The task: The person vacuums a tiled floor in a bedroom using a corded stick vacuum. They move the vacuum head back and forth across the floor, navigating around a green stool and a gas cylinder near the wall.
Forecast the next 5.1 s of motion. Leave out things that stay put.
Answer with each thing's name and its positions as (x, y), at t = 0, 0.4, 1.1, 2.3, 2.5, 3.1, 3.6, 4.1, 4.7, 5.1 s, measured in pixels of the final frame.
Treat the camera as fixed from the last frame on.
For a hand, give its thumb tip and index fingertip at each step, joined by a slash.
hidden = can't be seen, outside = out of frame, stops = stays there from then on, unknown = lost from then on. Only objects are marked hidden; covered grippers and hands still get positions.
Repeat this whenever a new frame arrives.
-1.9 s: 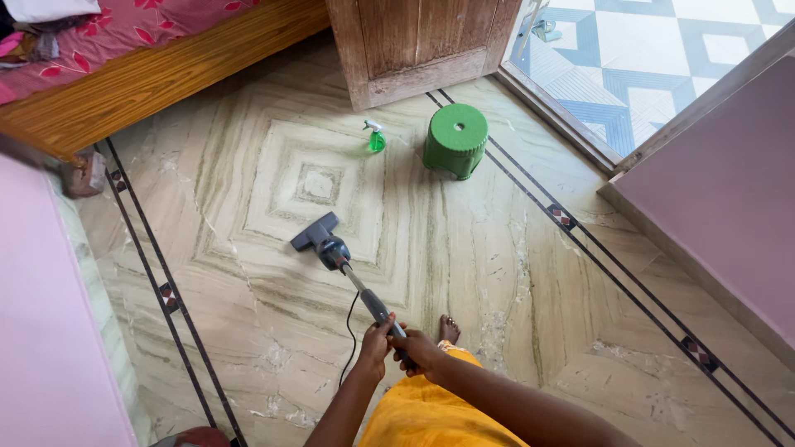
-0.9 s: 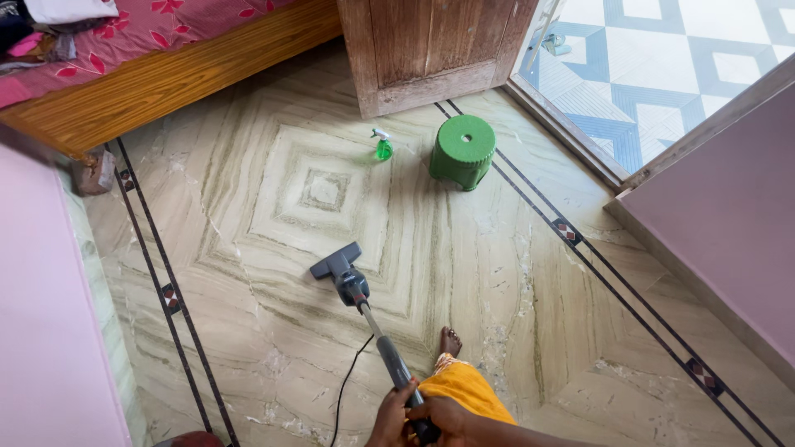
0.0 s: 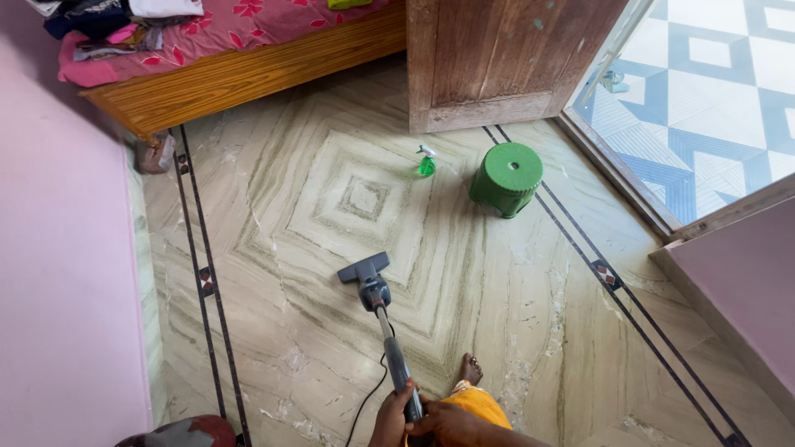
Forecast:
gray corded stick vacuum: (380, 312) (360, 268) (360, 301) (325, 257) (339, 284) (303, 285) (363, 313) (287, 298) (289, 267) (258, 285)
left hand: (409, 380)/(418, 386) (393, 331)/(399, 336) (399, 350)/(407, 353) (343, 311)/(354, 314) (392, 340)/(404, 334) (367, 329)/(371, 324) (442, 337)/(453, 335) (345, 316)/(348, 314) (340, 279)/(349, 274) (314, 295)/(328, 294)
right hand: (408, 425)/(401, 416) (388, 369)/(393, 369) (399, 383)/(399, 392) (389, 310)/(385, 295) (385, 331)/(370, 314) (382, 332)/(364, 321) (473, 375)/(458, 361) (389, 313)/(365, 311) (359, 274)/(357, 270) (344, 283)/(334, 278)

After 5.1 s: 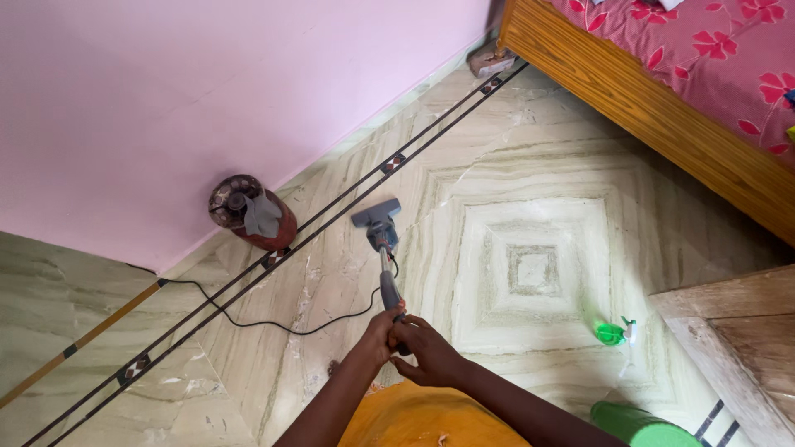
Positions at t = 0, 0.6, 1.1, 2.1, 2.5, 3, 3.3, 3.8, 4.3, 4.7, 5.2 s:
gray corded stick vacuum: (384, 253) (390, 264) (392, 280) (397, 286) (376, 247) (396, 286) (384, 250) (398, 277) (379, 241) (395, 270) (381, 242)
left hand: (400, 302)/(405, 315) (399, 307)/(412, 313) (409, 330)/(419, 335) (422, 341)/(432, 349) (399, 299)/(410, 306) (412, 348)/(414, 359) (412, 310)/(413, 324) (417, 347)/(417, 358) (393, 305)/(399, 323) (410, 338)/(422, 349) (394, 302)/(408, 311)
right hand: (398, 362)/(400, 348) (386, 357)/(394, 353) (396, 398)/(402, 391) (395, 416)/(397, 404) (390, 349)/(394, 347) (387, 418)/(390, 414) (392, 366)/(398, 364) (394, 414)/(404, 412) (389, 363)/(381, 357) (414, 391)/(400, 380) (406, 347)/(393, 340)

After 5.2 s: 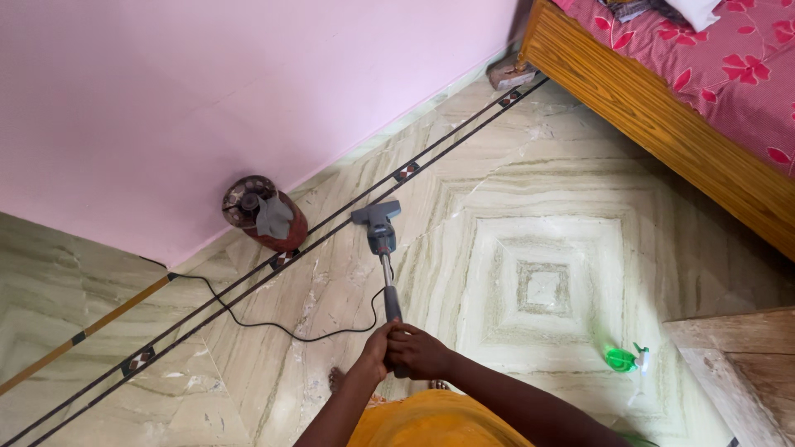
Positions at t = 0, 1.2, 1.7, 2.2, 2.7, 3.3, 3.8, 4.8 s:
gray corded stick vacuum: (385, 258) (391, 291) (403, 268) (407, 282) (423, 293) (435, 259) (446, 284) (478, 258)
left hand: (393, 320)/(407, 330) (409, 350)/(419, 364) (408, 325)/(418, 337) (403, 333)/(417, 346) (413, 357)/(432, 364) (421, 323)/(427, 335) (451, 409)/(430, 356) (446, 354)/(432, 334)
right hand: (403, 367)/(390, 360) (416, 422)/(405, 410) (421, 377)/(404, 375) (419, 396)/(407, 387) (436, 420)/(422, 405) (427, 371)/(427, 363) (444, 405)/(437, 388) (440, 361)/(436, 347)

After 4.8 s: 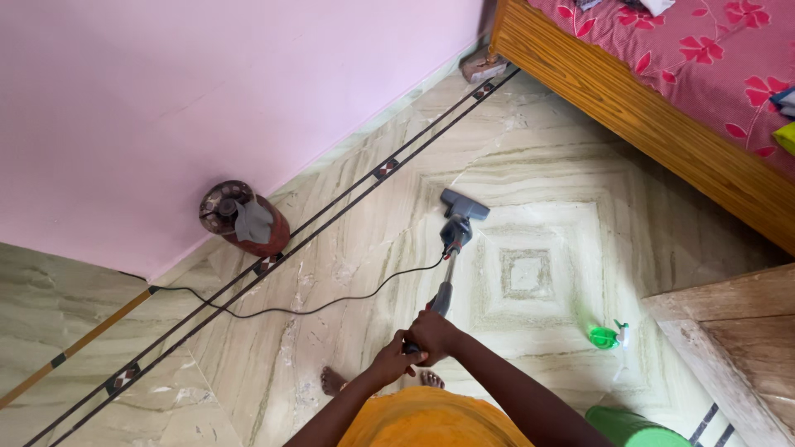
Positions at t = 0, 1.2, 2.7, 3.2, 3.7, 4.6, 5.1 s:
gray corded stick vacuum: (453, 253) (446, 276) (374, 255) (406, 283) (379, 247) (367, 238) (378, 276)
left hand: (428, 352)/(413, 333) (444, 330)/(446, 334) (394, 298)/(397, 301) (479, 357)/(460, 356) (423, 319)/(424, 333) (397, 292)/(406, 305) (415, 328)/(429, 342)
right hand: (422, 360)/(418, 346) (417, 424)/(426, 416) (400, 380)/(405, 342) (469, 403)/(466, 393) (415, 338)/(413, 341) (398, 311)/(396, 323) (420, 338)/(415, 360)

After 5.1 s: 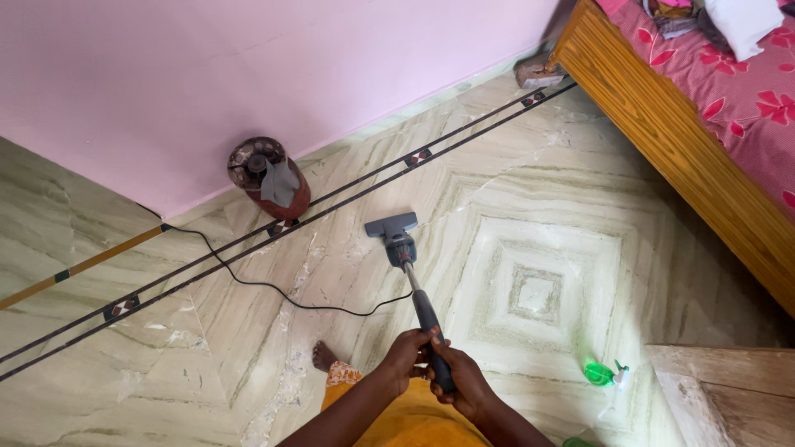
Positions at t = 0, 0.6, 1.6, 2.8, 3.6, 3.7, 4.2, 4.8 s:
gray corded stick vacuum: (407, 268) (396, 282) (403, 300) (410, 269) (422, 263) (417, 258) (402, 263) (390, 235)
left hand: (433, 327)/(444, 344) (416, 340)/(426, 358) (427, 383)/(438, 362) (525, 416)/(539, 396) (455, 341)/(455, 358) (449, 336)/(451, 350) (424, 347)/(424, 360) (413, 301)/(411, 308)
right hand: (438, 338)/(428, 358) (424, 357)/(415, 376) (431, 365)/(420, 382) (446, 339)/(433, 352) (457, 356)/(440, 358) (450, 345)/(433, 347) (422, 355)/(412, 357) (410, 306)/(401, 317)

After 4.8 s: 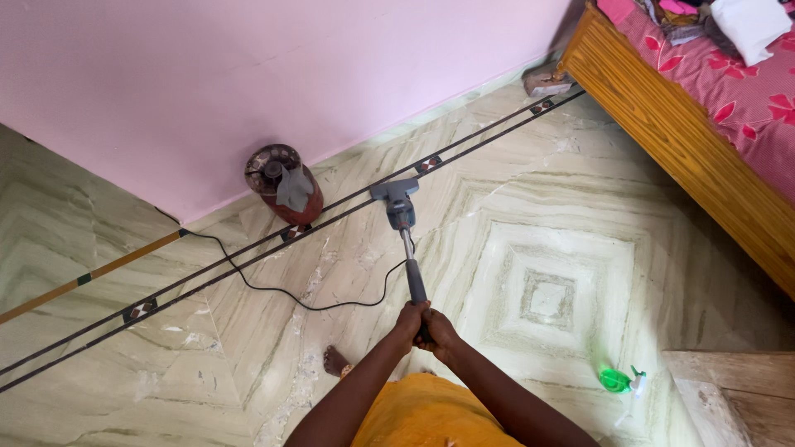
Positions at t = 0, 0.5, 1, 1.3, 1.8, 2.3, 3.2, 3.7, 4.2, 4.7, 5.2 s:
gray corded stick vacuum: (405, 233) (414, 286) (405, 248) (414, 286) (393, 244) (407, 278) (377, 230) (346, 254) (367, 220) (348, 234) (379, 210)
left hand: (427, 301)/(426, 308) (433, 344)/(438, 359) (426, 314)/(431, 327) (431, 360)/(436, 373) (416, 312)/(418, 320) (424, 353)/(427, 363) (358, 305)/(361, 313) (321, 336)/(327, 345) (360, 287)/(358, 301) (330, 318)/(339, 322) (371, 288)/(373, 298)
right hand: (425, 306)/(415, 316) (429, 370)/(432, 368) (421, 329)/(423, 334) (426, 383)/(426, 381) (411, 325)/(412, 331) (417, 372)/(418, 375) (348, 311)/(355, 315) (308, 346)/(316, 338) (345, 292)/(340, 297) (303, 325)/(313, 320) (357, 293)/(366, 292)

